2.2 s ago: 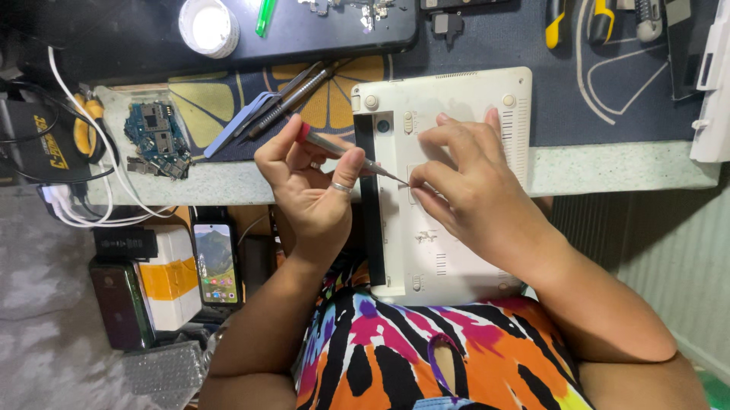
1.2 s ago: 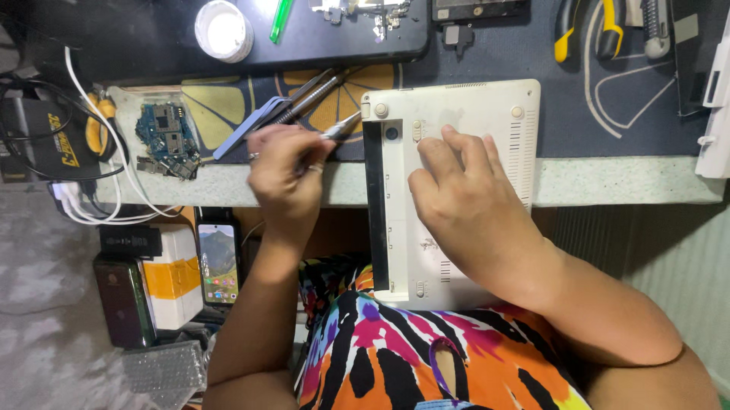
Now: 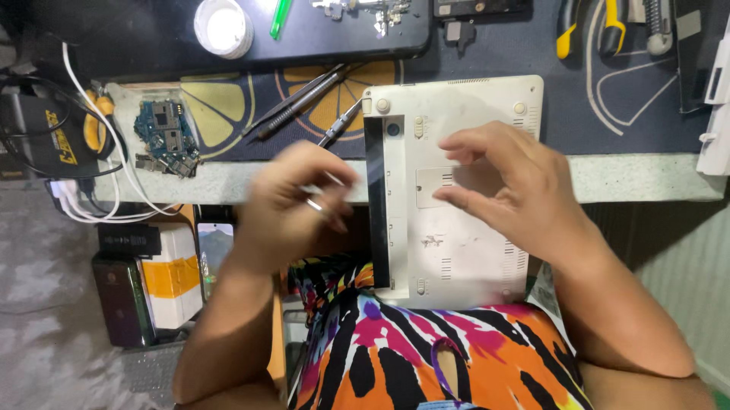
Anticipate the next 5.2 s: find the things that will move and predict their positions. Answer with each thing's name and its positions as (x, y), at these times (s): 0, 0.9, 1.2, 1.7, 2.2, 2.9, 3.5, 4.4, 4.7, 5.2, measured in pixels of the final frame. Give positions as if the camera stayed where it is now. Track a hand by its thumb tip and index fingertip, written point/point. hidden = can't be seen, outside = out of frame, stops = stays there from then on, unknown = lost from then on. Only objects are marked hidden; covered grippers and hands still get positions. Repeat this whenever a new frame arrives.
light blue tweezers: hidden (384, 224) (383, 216) (383, 222) (375, 222) (377, 202) (384, 210) (373, 188) (364, 187) (362, 185)
left hand: (343, 181)/(350, 175) (395, 224)/(403, 205) (392, 219)/(400, 201) (381, 222)/(402, 207) (397, 208)/(401, 203) (396, 207)/(398, 196) (387, 214)/(403, 199) (399, 182)/(399, 181) (388, 183)/(382, 182) (376, 192)/(373, 181)
right hand: (437, 190)/(444, 146) (448, 179)/(449, 163) (448, 180)/(447, 166) (447, 185)/(445, 170) (448, 184)/(445, 168) (449, 186)/(443, 170) (442, 188)/(439, 172) (440, 188)/(434, 176) (439, 186)/(436, 175) (426, 210)/(429, 173)

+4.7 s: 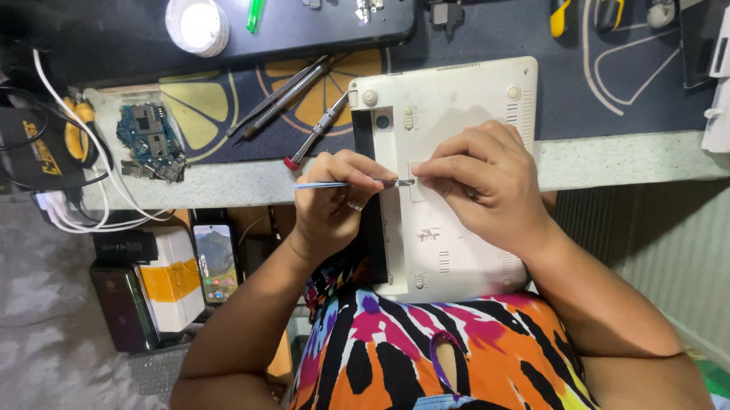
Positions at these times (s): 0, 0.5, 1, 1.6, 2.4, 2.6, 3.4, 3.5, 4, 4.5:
light blue tweezers: (350, 184) (349, 182) (365, 222) (341, 181) (372, 220) (378, 232) (347, 186) (350, 198) (372, 168) (348, 170)
left hand: (375, 180)/(367, 179) (365, 188)/(359, 178) (375, 200)/(381, 200) (367, 185)/(355, 176) (378, 215)/(388, 202) (383, 219)/(392, 203) (378, 186)/(370, 182) (378, 196)/(370, 191) (401, 187)/(385, 174) (371, 177)/(358, 168)
right hand: (427, 180)/(423, 169) (415, 205)/(415, 168) (418, 202)/(419, 161) (448, 185)/(436, 156) (427, 202)/(424, 155) (415, 205)/(421, 161) (417, 208)/(418, 161) stops

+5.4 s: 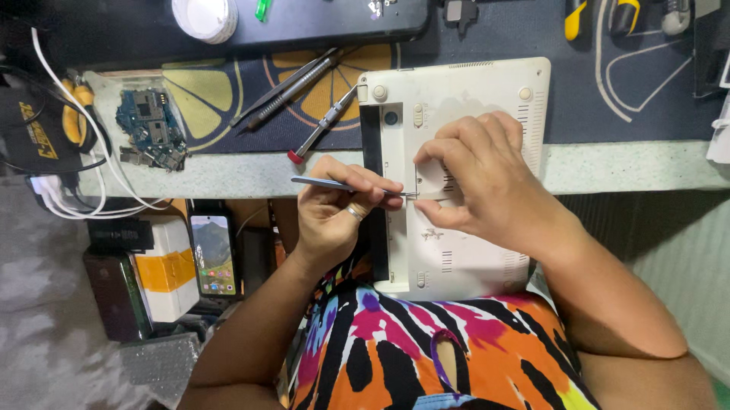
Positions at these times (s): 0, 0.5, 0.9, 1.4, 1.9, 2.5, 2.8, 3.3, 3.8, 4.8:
light blue tweezers: (350, 188) (351, 189) (312, 186) (389, 173) (394, 149) (400, 145) (408, 156) (434, 176) (445, 149) (428, 148)
small white vented laptop access cover: (445, 180) (445, 184) (453, 182) (471, 164) (464, 164) (461, 172) (464, 177) (460, 166) (453, 179) (451, 165)
left hand: (374, 191)/(362, 184) (378, 193)/(364, 185) (347, 192)/(347, 181) (425, 161)/(419, 129) (441, 140)/(429, 120) (437, 147)/(430, 132) (439, 147)/(429, 138) (433, 153)/(430, 132) (442, 141)/(430, 124) (450, 150)/(440, 134)
right hand: (422, 206)/(424, 159) (422, 208)/(428, 159) (425, 212)/(432, 158) (480, 135)/(443, 128) (471, 128)/(443, 127) (459, 137)/(451, 130) (463, 139)/(455, 138) (461, 132)/(455, 126) (468, 150)/(464, 131) (465, 138)/(484, 120)

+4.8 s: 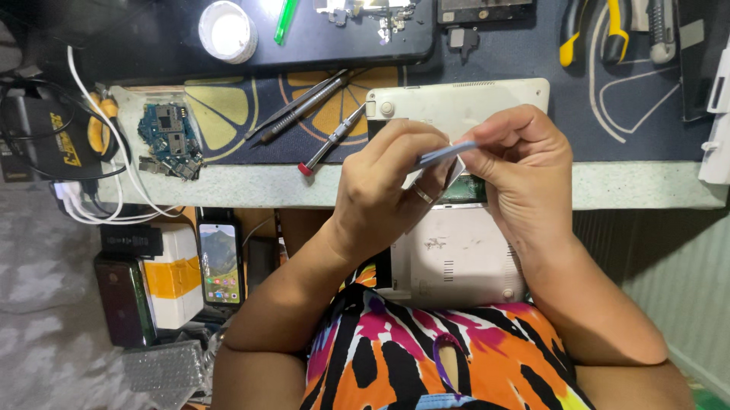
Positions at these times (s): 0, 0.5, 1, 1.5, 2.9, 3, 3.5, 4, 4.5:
light blue tweezers: (431, 157) (418, 158) (388, 144) (385, 148) (463, 174) (466, 176) (412, 146) (400, 140) (383, 139)
small white vented laptop access cover: (453, 173) (450, 185) (433, 177) (439, 180) (467, 180) (469, 171) (479, 147) (466, 149) (451, 133)
left hand: (452, 159)/(443, 144) (446, 177)/(446, 145) (420, 156)/(428, 139) (426, 163)/(423, 138) (445, 153)/(437, 143) (449, 153)/(446, 136) (454, 158)/(448, 147) (440, 158)/(440, 151) (429, 157)/(428, 124)
right hand: (466, 149)/(484, 133) (465, 147)/(491, 132) (448, 152)/(461, 126) (453, 154)/(473, 115) (448, 161)/(484, 115) (456, 159)/(494, 120) (461, 165)/(509, 141) (446, 157)/(467, 140) (445, 159)/(446, 126)

